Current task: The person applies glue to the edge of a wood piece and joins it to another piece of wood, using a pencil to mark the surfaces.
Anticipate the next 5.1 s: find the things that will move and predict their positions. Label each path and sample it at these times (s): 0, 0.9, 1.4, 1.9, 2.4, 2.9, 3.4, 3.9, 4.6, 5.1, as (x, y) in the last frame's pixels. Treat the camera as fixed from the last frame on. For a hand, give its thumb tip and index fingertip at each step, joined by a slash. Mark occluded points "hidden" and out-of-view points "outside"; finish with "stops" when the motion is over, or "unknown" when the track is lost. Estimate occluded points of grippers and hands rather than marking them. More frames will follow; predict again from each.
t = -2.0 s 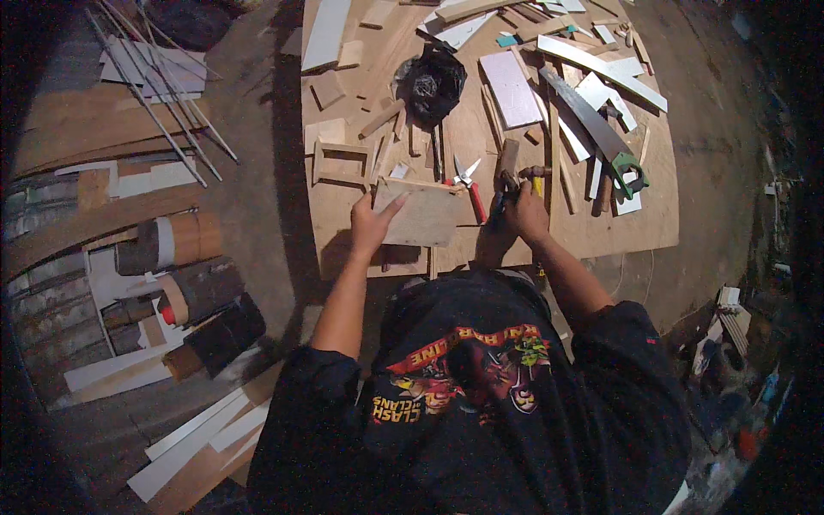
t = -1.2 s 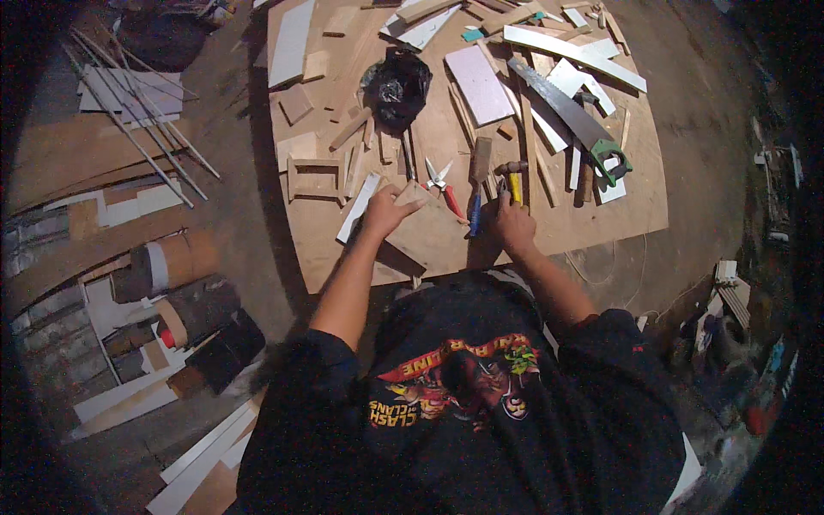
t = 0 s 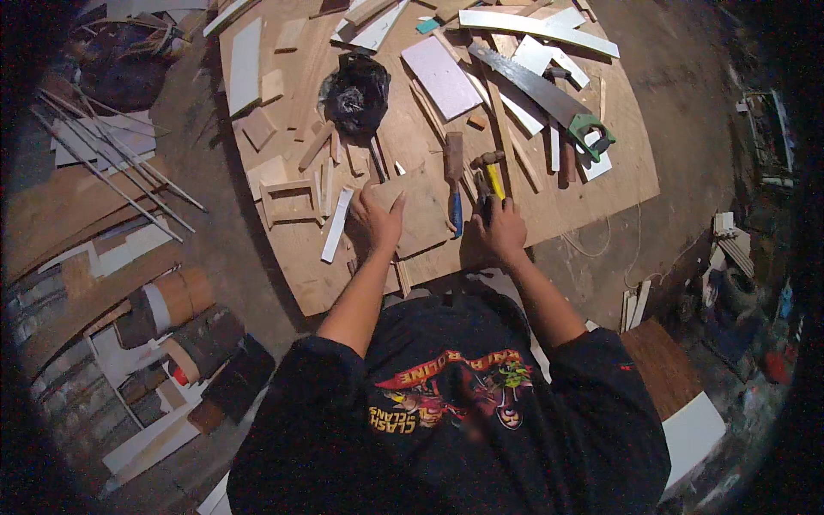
square plywood panel with one white face: (409, 214) (363, 233) (396, 233) (403, 235) (406, 229) (405, 227) (411, 226) stops
red-handled snips: hidden (406, 190) (394, 168) stops
wide file with blue handle: (455, 180) (455, 180) (458, 180) (462, 218) (460, 234) (457, 232) (435, 217) (428, 217) (431, 214) (446, 236)
left hand: (404, 198)/(374, 182) (328, 221)/(324, 225) (376, 215)/(365, 209) (385, 219)/(360, 217) (394, 210)/(358, 206) (412, 203)/(372, 195) (418, 197)/(391, 186) stops
right hand: (478, 216)/(496, 198) (429, 199)/(435, 186) (460, 206)/(475, 203) (481, 247)/(492, 234) (467, 247)/(479, 215) (461, 231)/(474, 219) (446, 206)/(441, 186) (438, 206)/(426, 184) (443, 207)/(425, 185) (453, 228)/(441, 211)

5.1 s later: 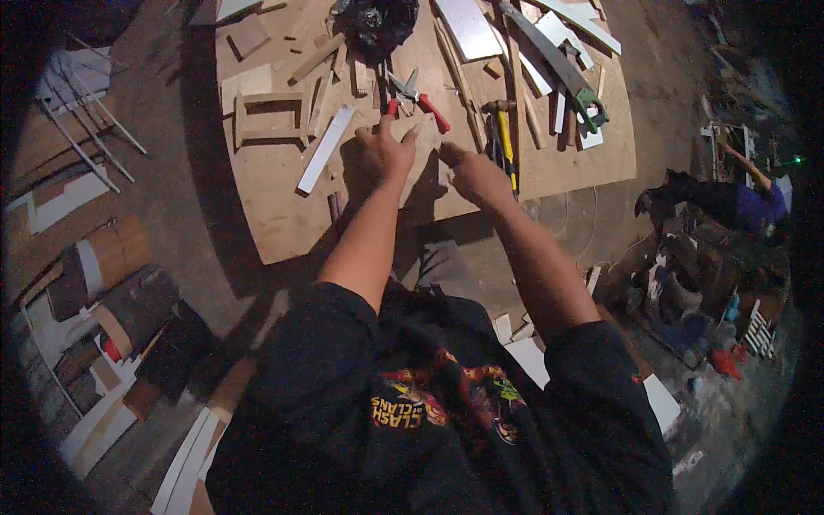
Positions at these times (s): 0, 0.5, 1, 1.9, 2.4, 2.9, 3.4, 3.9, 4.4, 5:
square plywood panel with one white face: (406, 162) (416, 185) (411, 187) (422, 154) (420, 152) (404, 169) (410, 127) stops
wide file with blue handle: (469, 167) (474, 174) (467, 187) (464, 163) (464, 167) (444, 177) (456, 132) (453, 139) (453, 138) (439, 180)
thin wood strip with white face: (401, 230) (401, 230) (401, 230) (391, 168) (446, 153) (434, 170) (442, 110) (450, 113) (454, 121) (462, 128)
left hand: (415, 133)/(390, 119) (422, 147)/(397, 135) (408, 150)/(390, 135) (383, 167)/(369, 148) (436, 148)/(426, 124) (411, 151)/(397, 132) (427, 104)/(416, 81) (426, 108)/(422, 84) stops
right hand: (461, 169)/(447, 150) (454, 183)/(472, 171) (442, 188)/(464, 176) (445, 161)/(459, 159) (467, 159)/(477, 153) (433, 175)/(447, 176) (444, 132)/(460, 135) (455, 141)/(468, 127) (454, 139)/(465, 121) (423, 181)/(444, 181)

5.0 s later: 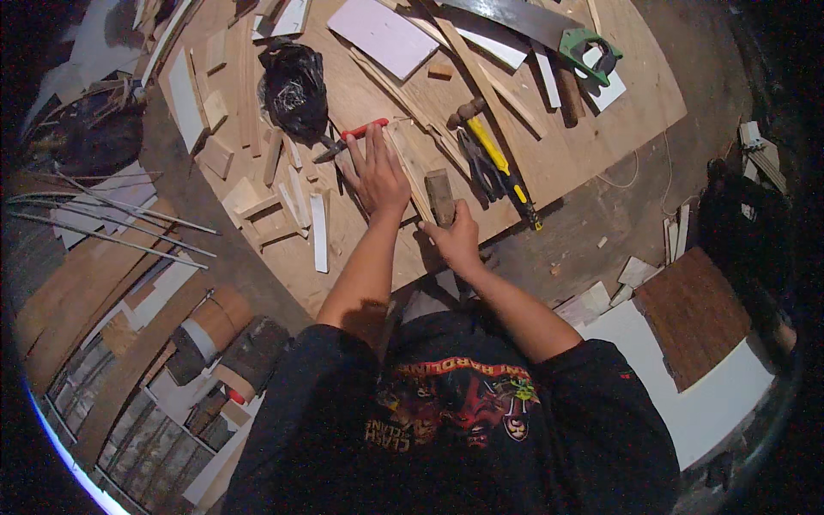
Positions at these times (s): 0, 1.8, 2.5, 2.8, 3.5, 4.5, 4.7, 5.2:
wide file with blue handle: (444, 210) (435, 140) (465, 88) stops
right hand: (422, 224)/(449, 211) (429, 158)/(410, 121) (455, 87)/(445, 75) (434, 88)/(423, 73) (420, 123)/(411, 111) (414, 143)/(416, 140) (413, 144)/(414, 139) (411, 147)/(406, 136)

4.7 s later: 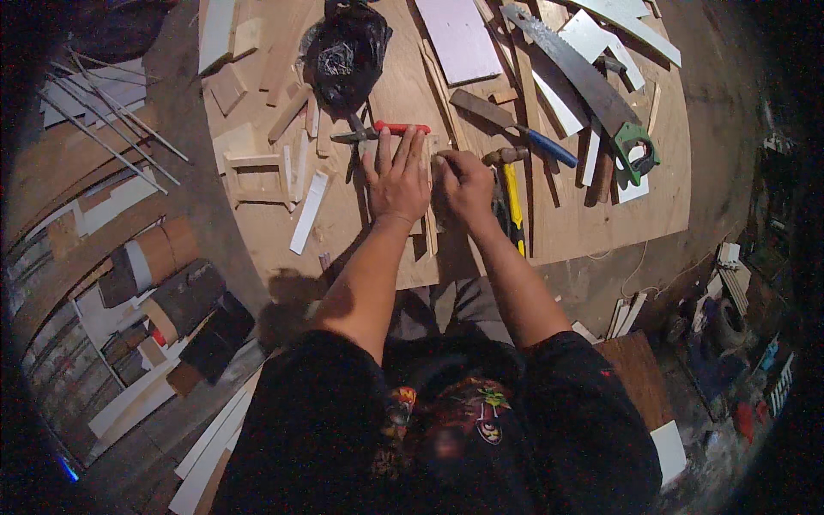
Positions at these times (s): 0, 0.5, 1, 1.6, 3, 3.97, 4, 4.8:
right hand: (441, 162)/(443, 157) (437, 163)/(437, 150) (441, 186)/(438, 177) (447, 204)/(444, 182) (448, 230)/(447, 211) (441, 222)/(438, 203) (442, 230)/(439, 211) (434, 162)/(434, 150)

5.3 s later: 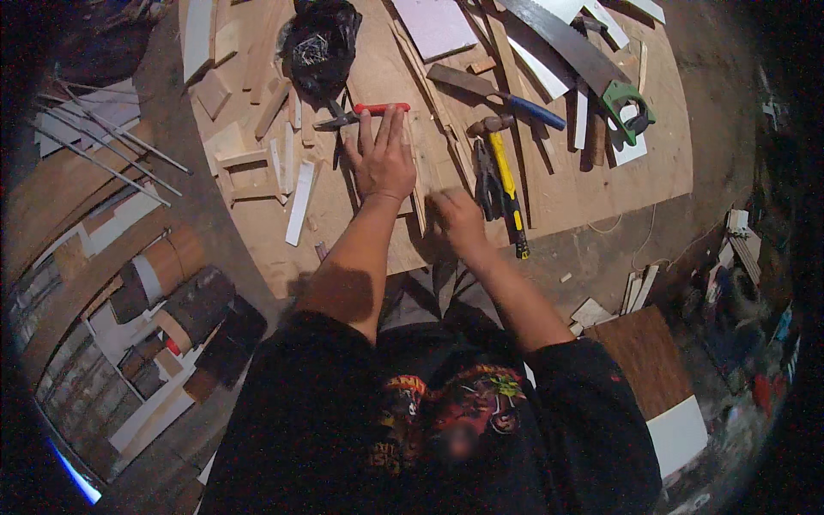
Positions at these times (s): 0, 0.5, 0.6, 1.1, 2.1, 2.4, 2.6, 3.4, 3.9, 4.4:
left hand: (403, 144)/(398, 108) (403, 142)/(396, 107) (404, 143)/(397, 108) (405, 145)/(399, 109) (404, 142)/(398, 110) (407, 143)/(402, 109) (404, 144)/(398, 108) (403, 143)/(399, 109) (401, 144)/(397, 107) (409, 150)/(384, 121)
right hand: (436, 211)/(433, 197) (421, 140)/(419, 127) (419, 139)/(418, 129) (426, 167)/(425, 161) (418, 137)/(418, 131) (424, 156)/(425, 153) (433, 201)/(429, 191) (418, 139)/(418, 133) (437, 215)/(432, 198) (483, 179)/(482, 159)

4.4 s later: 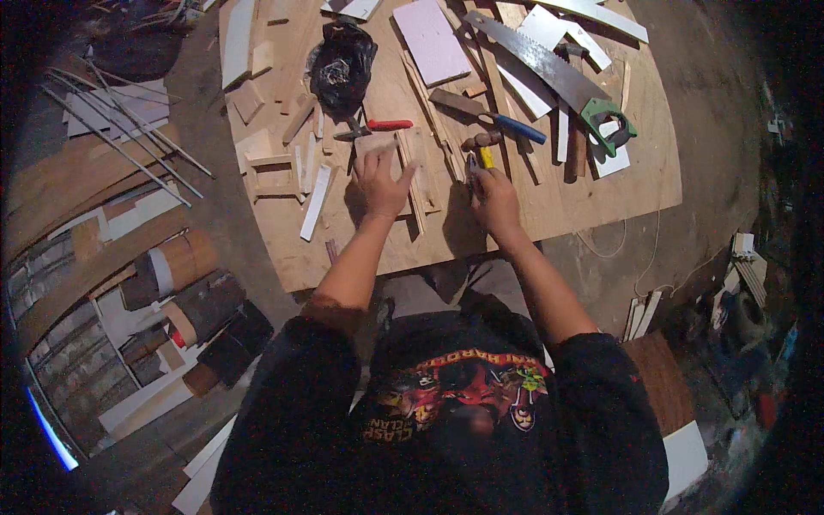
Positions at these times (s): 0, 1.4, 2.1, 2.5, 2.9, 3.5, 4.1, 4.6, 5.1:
square plywood panel with one white face: (397, 174) (400, 177) (388, 195) (394, 193) (383, 210) (323, 248) (379, 223) (405, 210) (417, 223)
thin wood strip with white face: (412, 191) (351, 181) stops
left hand: (409, 163)/(387, 137) (377, 185)/(373, 177) (344, 186)/(368, 196) (352, 188)/(395, 172) (380, 180)/(425, 187) (306, 205)/(349, 209) (367, 198)/(414, 201) (365, 192)/(372, 191) (389, 189)/(385, 195)
right hand: (474, 191)/(473, 172) (439, 183)/(446, 174) (425, 203)/(418, 194) (426, 218)/(415, 212) (403, 258)/(404, 225) (341, 308)/(340, 266) (425, 187)/(432, 183) (445, 200)/(458, 189) (425, 196)/(436, 186)

